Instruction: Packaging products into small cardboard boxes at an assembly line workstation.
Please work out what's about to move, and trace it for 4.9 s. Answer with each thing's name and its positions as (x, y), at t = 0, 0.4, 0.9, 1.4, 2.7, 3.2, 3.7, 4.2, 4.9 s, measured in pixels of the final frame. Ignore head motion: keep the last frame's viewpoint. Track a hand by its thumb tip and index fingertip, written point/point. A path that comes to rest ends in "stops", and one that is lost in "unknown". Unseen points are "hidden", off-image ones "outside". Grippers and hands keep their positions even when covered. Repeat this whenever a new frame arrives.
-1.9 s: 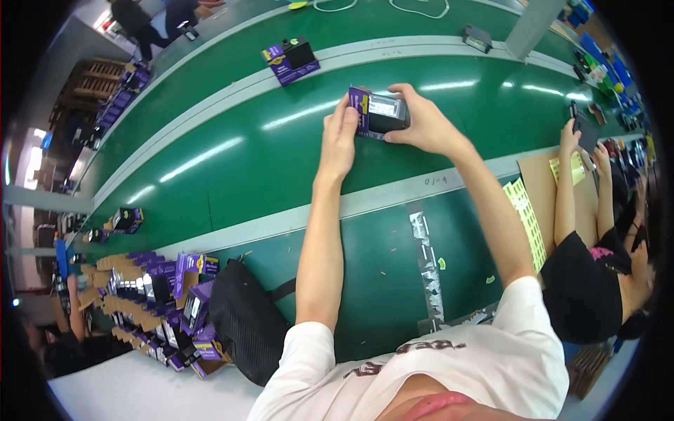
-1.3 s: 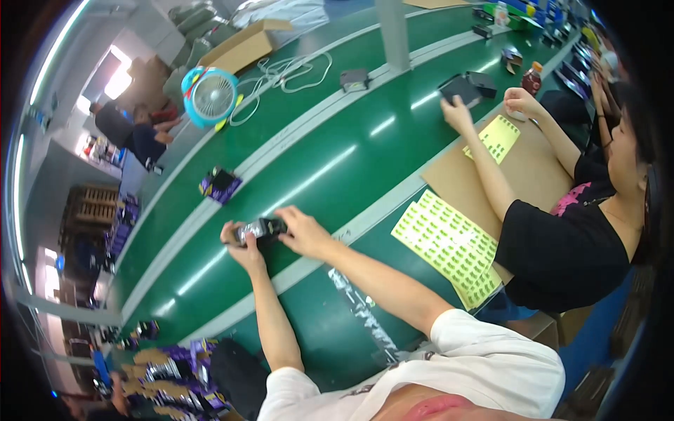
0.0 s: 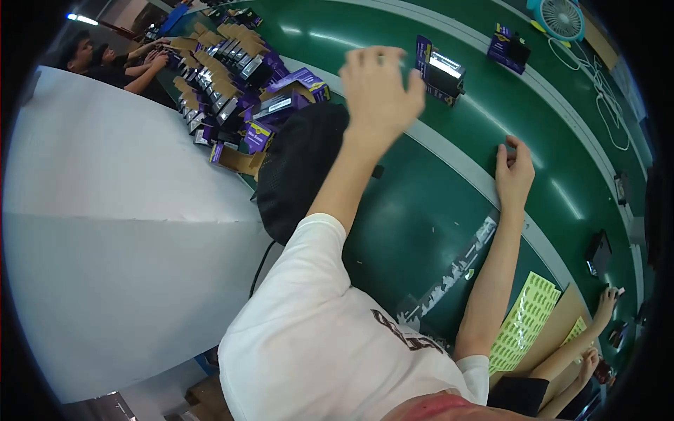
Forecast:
black solar light: (598, 253) (598, 253) (598, 253) (598, 253) (557, 150) (535, 145) (376, 21) stops
purple cardboard box: (300, 86) (304, 80) (378, 49) (579, 165) (529, 143) (521, 133) (366, 24) stops
black solar light: (613, 339) (613, 339) (613, 339) (613, 339) (613, 339) (613, 339) (578, 240) (559, 210) (559, 168)
left hand: (407, 74)/(397, 53) (333, 79)/(311, 75) (401, 79)/(387, 39) (535, 147)/(548, 126) (509, 169)/(524, 146) (498, 154)/(513, 132) (468, 67)/(455, 40) (532, 204)/(555, 174) (512, 150)/(522, 133)
right hand: (500, 151)/(506, 140) (501, 151)/(506, 140) (495, 145)/(513, 129) (541, 180)/(559, 164) (545, 196)/(551, 170) (513, 162)/(535, 142) (567, 264)/(592, 222) (551, 229)/(568, 198) (515, 162)/(539, 157)

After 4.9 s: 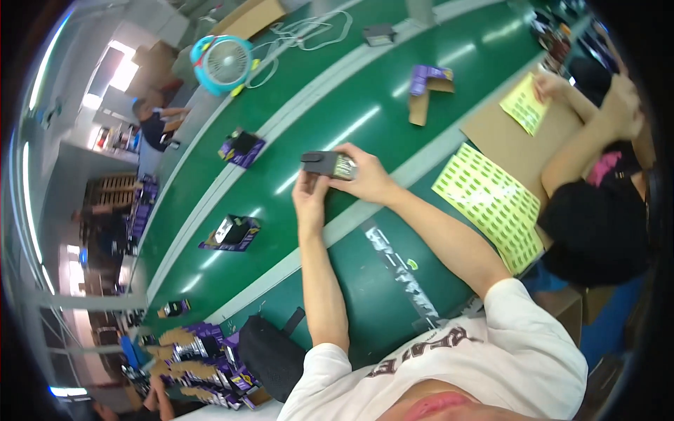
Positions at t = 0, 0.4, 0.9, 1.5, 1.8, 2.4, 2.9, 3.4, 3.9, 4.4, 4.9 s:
black solar light: (329, 164) (338, 168) (349, 173) (318, 168) (335, 169) (291, 198) (288, 207) (303, 193) (305, 198) (296, 202) (298, 190)
purple cardboard box: (427, 88) (427, 88) (380, 90) (320, 182) (322, 173) (295, 194) (269, 216) (279, 198) (282, 204) (274, 208) (278, 201)
left hand: (328, 180)/(317, 161) (363, 137)/(346, 112) (346, 106)/(349, 92) (303, 172)/(309, 173) (286, 159)/(301, 155) (277, 195)/(293, 173) (251, 234)/(275, 203) (255, 220)/(276, 193) (259, 218)/(281, 196) (257, 224)/(278, 199) (258, 218)/(284, 192)
right hand: (338, 182)/(338, 153) (340, 178)/(339, 154) (342, 186)/(337, 163) (352, 160)/(342, 133) (365, 167)/(349, 136) (353, 190)/(337, 166) (339, 201)/(331, 190) (339, 212)/(329, 188) (341, 210)/(329, 188) (342, 209)/(330, 183) (340, 200)/(332, 184)

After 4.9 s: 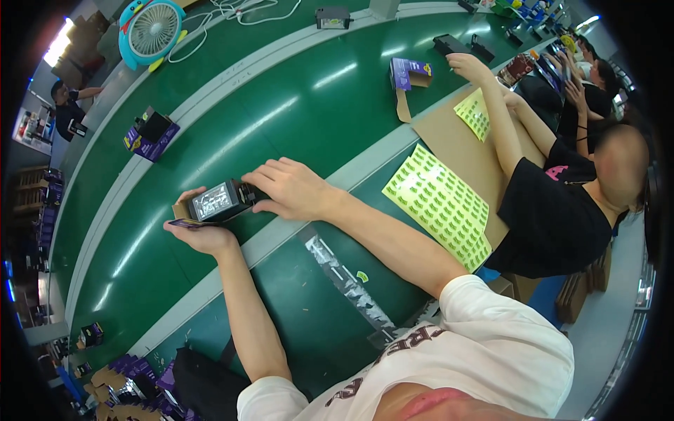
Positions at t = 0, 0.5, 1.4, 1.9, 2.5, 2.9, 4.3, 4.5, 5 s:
black solar light: (215, 201) (180, 217) (101, 315) stops
purple cardboard box: (187, 214) (166, 239) (104, 329) stops
black solar light: (450, 45) (450, 45) (450, 45) (450, 45) (450, 45) (450, 45) (304, 137) (304, 142) (272, 181)
purple cardboard box: (406, 79) (406, 79) (406, 79) (406, 79) (307, 131) (253, 210) (252, 188) (249, 191) (249, 201)
left hand: (164, 234)/(192, 198) (140, 265)/(148, 227) (208, 208)/(177, 200) (234, 190)/(235, 181) (244, 189)/(227, 165) (265, 187)/(233, 164) (272, 199)/(241, 172) (270, 199)/(244, 171) (279, 206)/(260, 175)
right hand: (260, 206)/(251, 186) (263, 195)/(255, 183) (276, 160)/(273, 137) (295, 145)/(285, 122) (286, 156)/(275, 143) (256, 164)/(246, 155) (315, 152)/(321, 107) (307, 145)/(305, 128) (301, 158)/(284, 148)

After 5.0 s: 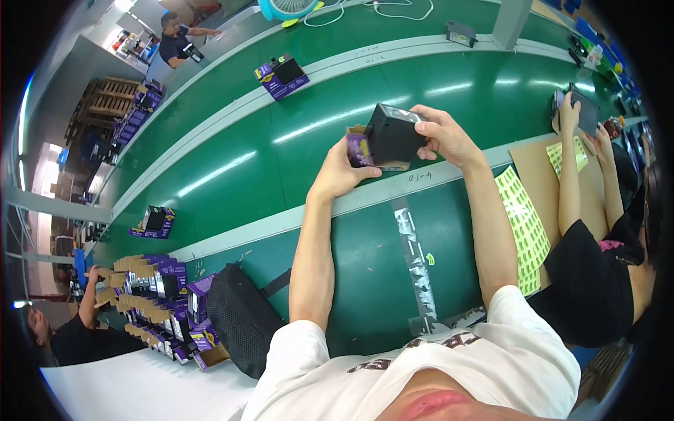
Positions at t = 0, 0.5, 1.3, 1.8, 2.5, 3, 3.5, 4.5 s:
black solar light: (396, 134) (322, 152) (160, 240) stops
purple cardboard box: (362, 149) (317, 149) (158, 244) stops
black solar light: (586, 113) (586, 113) (586, 113) (586, 113) (435, 126) (406, 127) (420, 130) (362, 148)
purple cardboard box: (199, 298) (199, 298) (202, 295) (345, 120) (341, 125) (344, 129) (358, 138) (330, 151)
left hand: (378, 170)/(370, 139) (369, 144)/(348, 116) (275, 140)/(276, 120) (231, 134)/(234, 122) (358, 132)/(339, 111) (354, 142)/(337, 122) (366, 154)/(354, 125) (334, 160)/(328, 130)
right hand: (414, 133)/(401, 121) (415, 141)/(408, 111) (211, 292)/(193, 285) (370, 108)/(347, 116) (452, 124)/(430, 93) (414, 148)/(400, 103) (417, 111)/(400, 118) (349, 136)/(349, 106)

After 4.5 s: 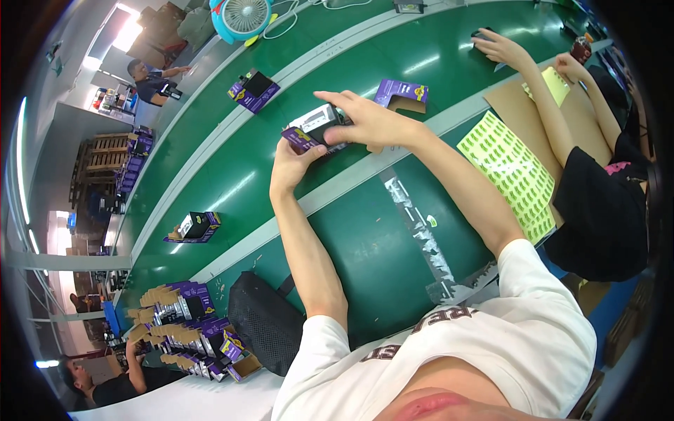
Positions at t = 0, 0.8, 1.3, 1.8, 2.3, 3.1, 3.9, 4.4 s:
black solar light: (319, 123) (178, 228) stops
purple cardboard box: (303, 140) (178, 237) stops
black solar light: (483, 39) (483, 39) (483, 39) (427, 67) (406, 85) (388, 102) (344, 118) (331, 108)
purple cardboard box: (400, 96) (368, 115) (353, 108) (345, 109) (347, 114) (352, 123) (320, 123) (310, 115)
left hand: (322, 156)/(310, 130) (247, 134)/(214, 133) (367, 133)/(342, 115) (361, 131)/(340, 120) (361, 131)/(340, 119) (366, 142)/(351, 124) (343, 145)/(328, 123) (339, 138)/(313, 116)
right hand: (326, 129)/(321, 103) (396, 104)/(383, 91) (405, 93)/(388, 75) (426, 96)/(436, 50) (416, 109)/(411, 65) (393, 123)/(373, 103) (362, 138)/(349, 100) (379, 135)/(366, 115)

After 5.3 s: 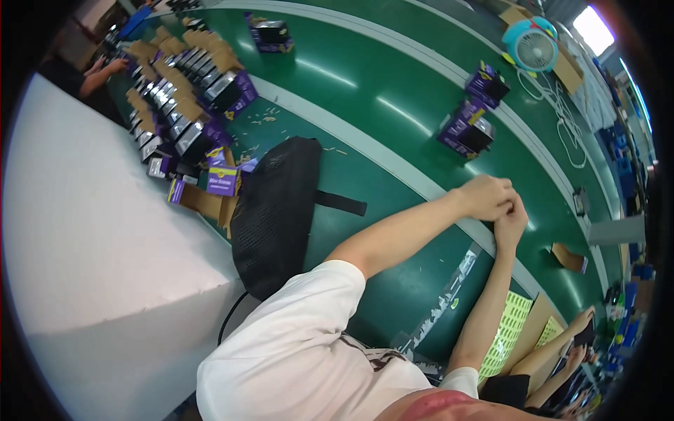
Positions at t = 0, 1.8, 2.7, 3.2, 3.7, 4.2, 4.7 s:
black solar light: (608, 334) (608, 334) (608, 334) (608, 334) (559, 238) (578, 247) (583, 227)
purple cardboard box: (569, 258) (500, 188) (468, 169) (464, 168) (466, 167) (472, 167) (464, 156)
left hand: (507, 202)/(509, 199) (492, 203)/(508, 176) (478, 197)/(489, 177) (469, 188)/(483, 169) (470, 186)/(484, 164) (473, 186)/(486, 166) (468, 181)/(480, 162)
right hand: (497, 203)/(499, 192) (547, 214)/(549, 212) (554, 253)/(561, 220) (531, 255)/(549, 212) (521, 244)/(535, 198) (517, 223)/(533, 196) (514, 198)/(520, 174)

